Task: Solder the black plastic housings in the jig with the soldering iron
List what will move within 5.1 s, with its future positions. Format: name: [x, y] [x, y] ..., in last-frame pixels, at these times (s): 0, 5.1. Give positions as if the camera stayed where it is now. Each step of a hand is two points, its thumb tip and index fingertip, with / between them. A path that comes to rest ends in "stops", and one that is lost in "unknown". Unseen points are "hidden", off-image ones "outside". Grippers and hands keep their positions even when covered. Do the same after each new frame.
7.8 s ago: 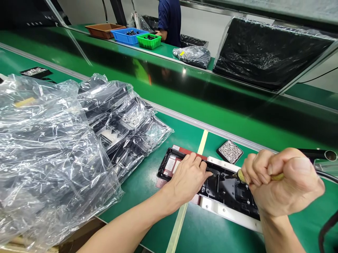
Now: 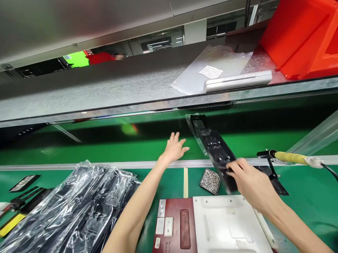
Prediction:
left hand: [190, 148]/[186, 140] [151, 220]/[154, 196]

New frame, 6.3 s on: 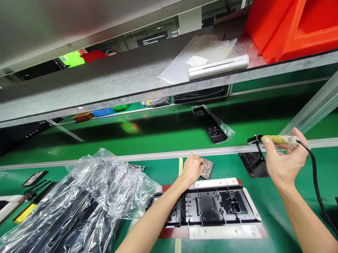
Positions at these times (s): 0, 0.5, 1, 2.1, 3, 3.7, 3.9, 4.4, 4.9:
soldering iron with yellow taped handle: hidden hidden [300, 164] [278, 210] [244, 204] [245, 208] [245, 206] [244, 209] [240, 210]
left hand: [203, 164]/[204, 167] [200, 161]/[202, 166] [220, 212]/[223, 215] [211, 218]/[223, 210] [194, 218]/[202, 208] [196, 216]/[203, 208] [197, 216]/[204, 207] [198, 217]/[204, 207] [199, 180]/[202, 178]

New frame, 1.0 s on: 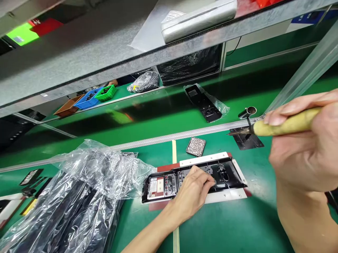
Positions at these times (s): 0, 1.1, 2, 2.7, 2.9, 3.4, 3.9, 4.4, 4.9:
soldering iron with yellow taped handle: [285, 124] [259, 172] [230, 172] [231, 175] [232, 174] [230, 176] [227, 177] [227, 177] [230, 171]
left hand: [212, 182]/[215, 184] [204, 188]/[215, 180] [189, 190]/[196, 181] [191, 189]/[197, 181] [192, 188]/[197, 181] [192, 189]/[197, 180] [192, 158]/[196, 157] [197, 147]/[198, 150] [199, 150]/[201, 153]
right hand: [316, 107]/[314, 109] [269, 155]/[255, 163] [223, 158]/[228, 176] [225, 161]/[230, 178] [226, 160]/[232, 178] [225, 160]/[230, 178] [224, 162]/[227, 180] [224, 163]/[227, 178] [225, 157]/[231, 171]

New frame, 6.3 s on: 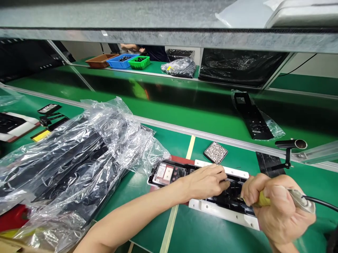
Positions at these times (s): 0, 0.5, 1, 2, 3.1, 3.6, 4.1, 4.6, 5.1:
left hand: [225, 185]/[224, 185] [225, 186]/[223, 185] [211, 149]/[212, 152] [206, 190]/[206, 193] [198, 193]/[207, 190] [205, 163]/[207, 163] [210, 151]/[209, 154] [207, 155]/[207, 156] [208, 177]/[209, 177]
right hand: [268, 183]/[268, 200] [266, 180]/[264, 198] [268, 182]/[265, 201] [261, 183]/[265, 199] [260, 184]/[267, 202] [261, 182]/[262, 200] [262, 184]/[262, 202] [260, 182]/[263, 198] [259, 182]/[264, 197]

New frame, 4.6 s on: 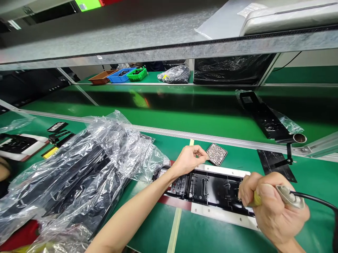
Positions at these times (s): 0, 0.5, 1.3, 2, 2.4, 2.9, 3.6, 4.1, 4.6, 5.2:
left hand: [207, 158]/[207, 159] [209, 181]/[211, 181] [199, 181]/[209, 180] [199, 181]/[208, 179] [195, 197]/[206, 193] [195, 197]/[208, 194] [195, 197]/[208, 194] [193, 180]/[210, 177] [207, 183]/[216, 179] [213, 181]/[232, 183]
right hand: [257, 182]/[262, 198] [255, 181]/[262, 197] [257, 182]/[262, 196] [258, 180]/[263, 197] [256, 181]/[263, 197] [257, 182]/[265, 200] [257, 181]/[264, 198] [257, 182]/[266, 200] [260, 181]/[267, 199] [264, 181]/[267, 198]

